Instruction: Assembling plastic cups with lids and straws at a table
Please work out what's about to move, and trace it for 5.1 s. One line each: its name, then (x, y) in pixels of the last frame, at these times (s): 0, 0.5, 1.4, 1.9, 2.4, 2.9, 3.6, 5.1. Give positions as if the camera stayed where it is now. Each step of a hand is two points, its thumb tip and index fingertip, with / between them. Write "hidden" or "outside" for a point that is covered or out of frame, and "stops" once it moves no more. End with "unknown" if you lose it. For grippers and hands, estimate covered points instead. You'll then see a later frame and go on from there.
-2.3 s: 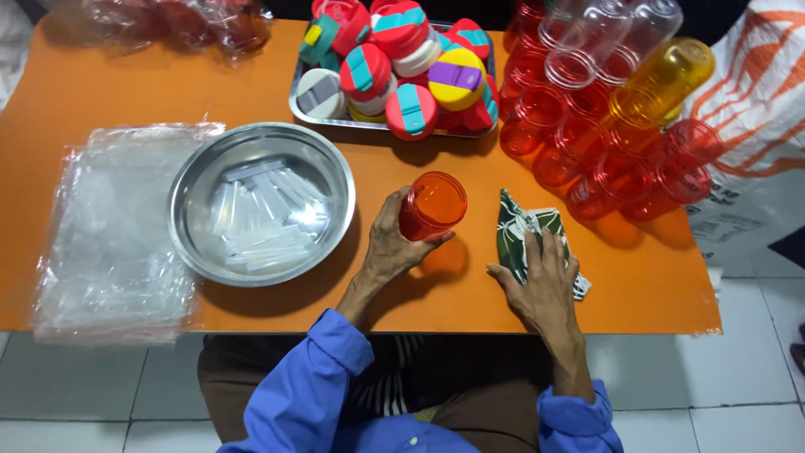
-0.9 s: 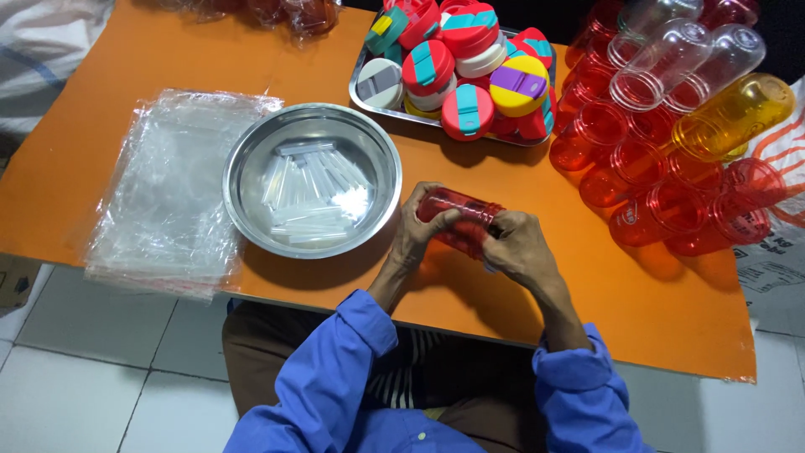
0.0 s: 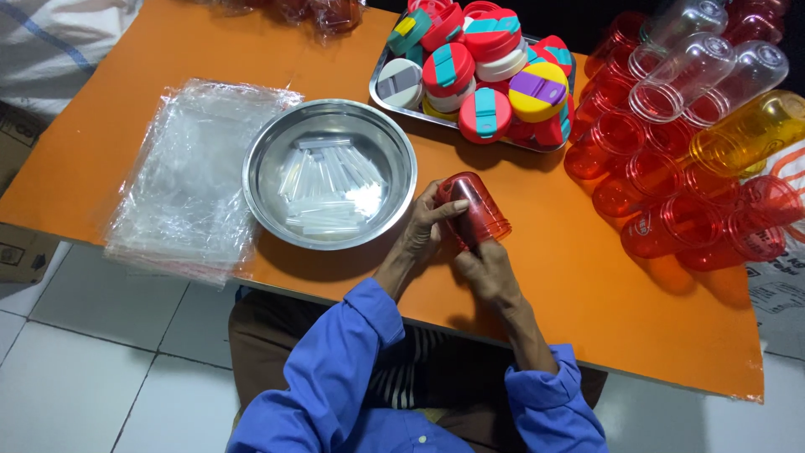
green and white patterned cloth: (470, 219) (455, 244) (466, 225) (465, 224) (465, 219) (463, 233) stops
left hand: (467, 205)/(460, 184) (460, 193)/(457, 191) (453, 190)/(455, 197) (463, 199)/(460, 195) (459, 201)/(466, 197) (450, 201)/(456, 197) (451, 204)/(459, 195) (464, 206)/(471, 196)
right hand: (452, 255)/(455, 243) (490, 249)/(475, 250) (451, 233)/(451, 229) (445, 268)/(437, 250) (420, 260)/(438, 262) (530, 243)/(478, 206) (529, 244)/(488, 204) (545, 241)/(495, 206)

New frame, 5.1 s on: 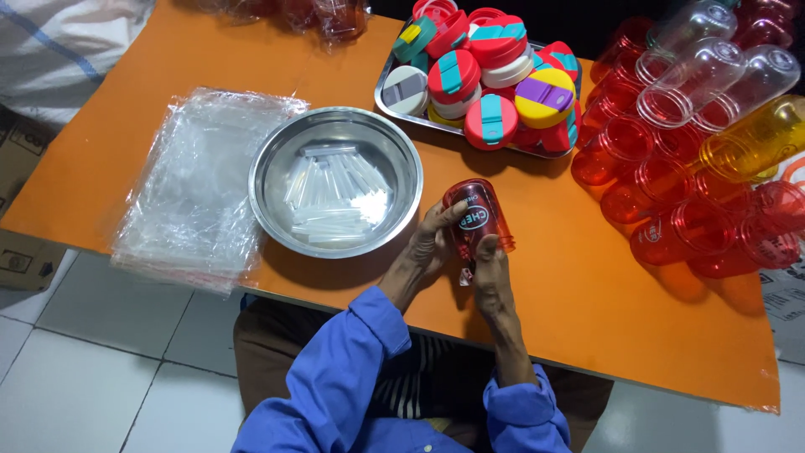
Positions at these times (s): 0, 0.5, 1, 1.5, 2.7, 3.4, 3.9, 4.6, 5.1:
red translucent plastic cup: (478, 218) (479, 219) (464, 208) (453, 228) (461, 208) (465, 208) (474, 215) (481, 232) (469, 209)
green and white patterned cloth: (472, 239) (480, 267) (540, 254) (476, 174) (496, 180) (477, 155) (498, 172) (484, 178) (497, 179)
left hand: (470, 208)/(477, 197) (474, 203)/(476, 198) (455, 188)/(463, 184) (457, 188)/(476, 185) (455, 183)/(473, 186) (459, 189)/(472, 187) (474, 204)/(483, 195) (491, 219)/(491, 212) (462, 190)/(476, 181)
right hand: (552, 242)/(502, 207) (503, 240)/(496, 219) (545, 271)/(566, 248) (454, 227)/(450, 196) (492, 222)/(489, 201) (492, 179)/(482, 160) (500, 186)/(502, 167) (512, 194)/(498, 177) (506, 199)/(502, 183)

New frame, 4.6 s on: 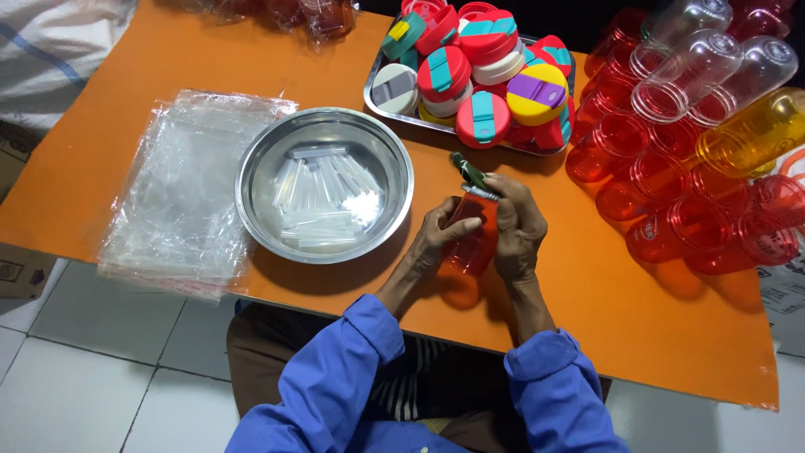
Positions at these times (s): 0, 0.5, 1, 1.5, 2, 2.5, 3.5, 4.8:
red translucent plastic cup: (473, 234) (459, 211) (457, 218) (453, 215) (453, 214) (454, 216) (453, 216) (473, 226)
green and white patterned cloth: (474, 179) (485, 180) (444, 188) (451, 206) (463, 205) (470, 180) (470, 212) (505, 249)
left hand: (483, 221)/(482, 213) (452, 192)/(466, 182) (451, 199)/(467, 190) (445, 194)/(459, 189) (444, 194)/(456, 194) (442, 192)/(455, 191) (440, 193)/(454, 192) (467, 222)/(477, 192)
right hand: (503, 195)/(488, 178) (497, 200)/(493, 183) (467, 233)/(455, 207) (465, 253)/(455, 226) (480, 247)/(470, 221) (493, 208)/(483, 179) (477, 264)/(469, 232) (510, 232)/(505, 208)

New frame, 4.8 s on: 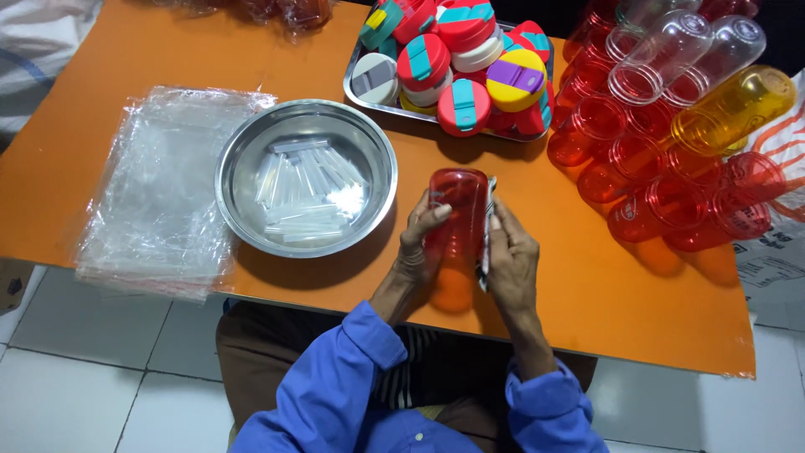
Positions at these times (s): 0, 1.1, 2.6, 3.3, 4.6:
red translucent plastic cup: (457, 214) (450, 216) (484, 218) (534, 190) (527, 183)
green and white patterned cloth: (485, 233) (489, 241) (551, 275) stops
left hand: (450, 209)/(459, 180) (428, 204)/(437, 196) (453, 207)/(468, 216) (520, 219)/(508, 172) (438, 176)/(423, 151)
right hand: (493, 218)/(488, 195) (504, 247)/(494, 227) (466, 239)/(519, 180) (513, 190)/(570, 155) (448, 147)/(492, 119)

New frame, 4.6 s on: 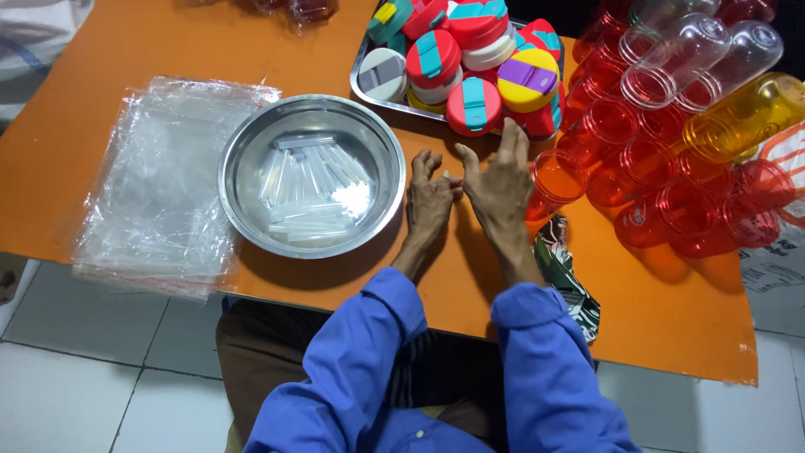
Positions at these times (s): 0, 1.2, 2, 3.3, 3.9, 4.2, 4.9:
red lid with teal flip tab: (473, 106) (475, 103) (475, 106) (457, 124) (450, 124) stops
left hand: (447, 173)/(432, 147) (450, 159)/(450, 108) (440, 146)/(446, 114) (445, 141)/(431, 112) (452, 134)/(424, 108) (452, 136)/(422, 113) (488, 160)/(430, 125)
right hand: (460, 144)/(506, 116) (452, 120)/(501, 91) (469, 107)/(506, 97) (474, 132)/(469, 140) (463, 134)/(462, 140) (463, 134)/(460, 138) (468, 145)/(470, 129)

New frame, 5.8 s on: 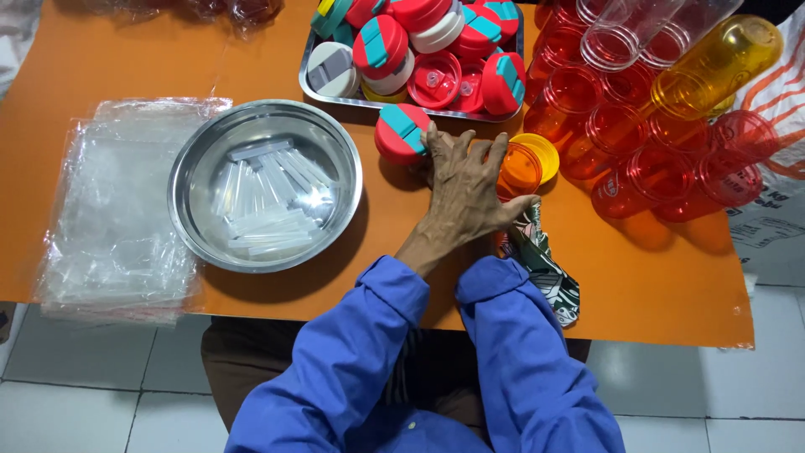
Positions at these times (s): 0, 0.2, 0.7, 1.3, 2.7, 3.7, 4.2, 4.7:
green and white patterned cloth: (542, 266) (542, 266) (542, 266) (542, 266) (447, 258) (390, 236) (380, 264) (402, 264)
red lid with teal flip tab: (402, 133) (401, 139) (403, 147) (413, 221) (397, 239) (395, 240) (398, 231) (398, 230)
left hand: (535, 204)/(505, 133) (529, 206)/(502, 134) (465, 184)/(436, 156) (408, 228)/(396, 193) (358, 215)/(403, 218) (366, 212)/(401, 209) (363, 216)/(392, 216) (362, 214)/(389, 208)
right hand: (445, 142)/(449, 134) (443, 146)/(449, 134) (429, 169)/(437, 148) (417, 250)/(436, 228) (472, 277)/(463, 265) (415, 245)/(394, 229) (406, 263)/(381, 252) (418, 269)/(412, 254)

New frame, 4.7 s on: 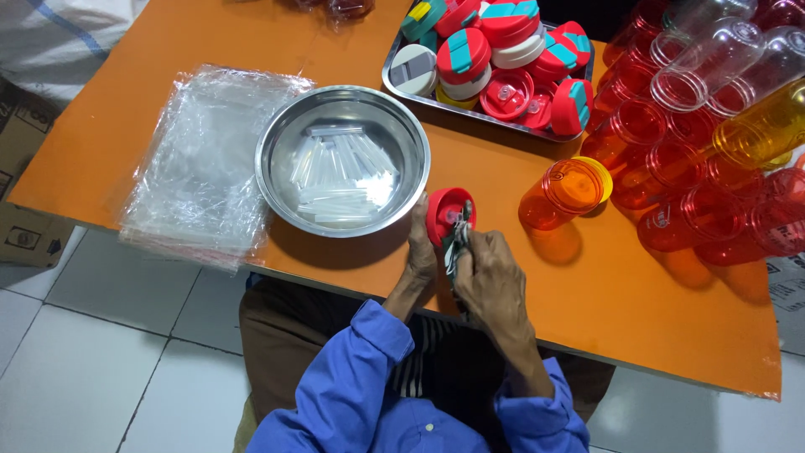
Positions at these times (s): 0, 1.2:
green and white patterned cloth: (458, 244) (447, 200)
right hand: (468, 255)/(464, 241) (459, 233)/(448, 211)

